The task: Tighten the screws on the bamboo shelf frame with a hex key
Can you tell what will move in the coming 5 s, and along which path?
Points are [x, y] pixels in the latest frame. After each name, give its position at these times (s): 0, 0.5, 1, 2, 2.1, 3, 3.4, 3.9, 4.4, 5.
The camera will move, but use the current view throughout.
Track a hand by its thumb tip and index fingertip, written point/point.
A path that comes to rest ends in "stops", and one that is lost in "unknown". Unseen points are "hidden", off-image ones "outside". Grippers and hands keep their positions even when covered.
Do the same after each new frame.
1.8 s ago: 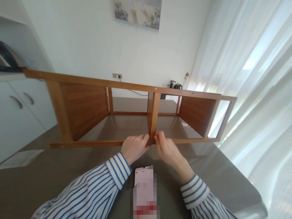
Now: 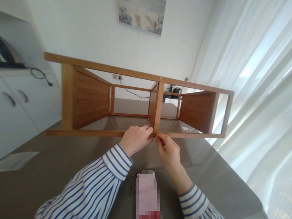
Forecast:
right hand: [160, 139]/[156, 136] [157, 142]/[152, 140] [156, 143]/[151, 137] [157, 140]/[153, 138] [156, 140]/[154, 138] [156, 140]/[153, 139] [154, 141]/[155, 136] [156, 140]/[153, 138] [154, 141]/[153, 139] [183, 170]/[184, 172]

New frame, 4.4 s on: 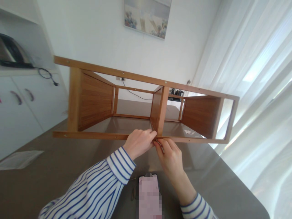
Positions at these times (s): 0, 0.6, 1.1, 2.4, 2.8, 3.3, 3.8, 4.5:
metal hex key: hidden [179, 174] [177, 170] [158, 147] stops
right hand: [158, 144]/[157, 142] [186, 175]/[187, 177] [181, 175]/[180, 181] [164, 157]/[161, 156] [164, 157]/[162, 157] [165, 156]/[162, 156] [165, 155]/[162, 156] [163, 152]/[162, 157]

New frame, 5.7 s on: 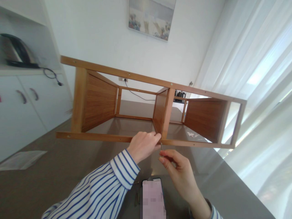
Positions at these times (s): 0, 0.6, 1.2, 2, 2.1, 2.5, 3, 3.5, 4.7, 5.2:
right hand: [162, 161]/[160, 157] [167, 157]/[167, 150] [169, 159]/[165, 153] [160, 160]/[159, 155] [161, 161]/[159, 154] [162, 157]/[162, 156] [166, 153]/[163, 152] [167, 159]/[164, 154] [165, 156]/[164, 156] [166, 156]/[164, 155]

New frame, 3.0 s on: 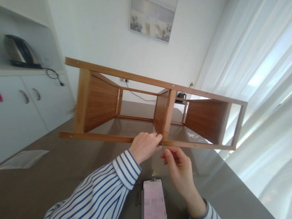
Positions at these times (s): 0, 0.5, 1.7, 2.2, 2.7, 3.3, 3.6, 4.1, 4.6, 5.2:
right hand: [167, 153]/[164, 153] [168, 160]/[165, 155] [166, 156]/[165, 157] [167, 156]/[166, 155] [169, 155]/[170, 152] [165, 158]/[163, 153] [165, 159]/[162, 157] [166, 156]/[163, 153] [167, 157]/[164, 151] [170, 157]/[166, 152]

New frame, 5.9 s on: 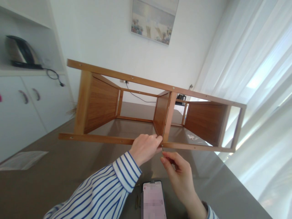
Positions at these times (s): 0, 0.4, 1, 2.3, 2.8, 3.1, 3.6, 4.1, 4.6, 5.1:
right hand: [164, 160]/[161, 156] [163, 162]/[161, 154] [163, 160]/[164, 158] [166, 157]/[163, 155] [171, 160]/[167, 155] [170, 161]/[166, 156] [166, 159]/[162, 156] [163, 160]/[161, 155] [166, 159]/[163, 156] [167, 156]/[167, 152]

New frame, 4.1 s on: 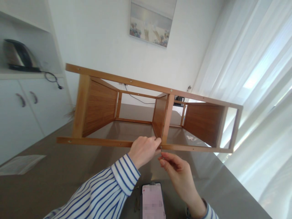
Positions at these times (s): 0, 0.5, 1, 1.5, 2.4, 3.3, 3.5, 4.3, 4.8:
right hand: [162, 162]/[160, 157] [165, 161]/[162, 158] [166, 157]/[166, 153] [165, 157]/[165, 157] [165, 157]/[165, 161] [163, 157]/[160, 154] [163, 162]/[159, 155] stops

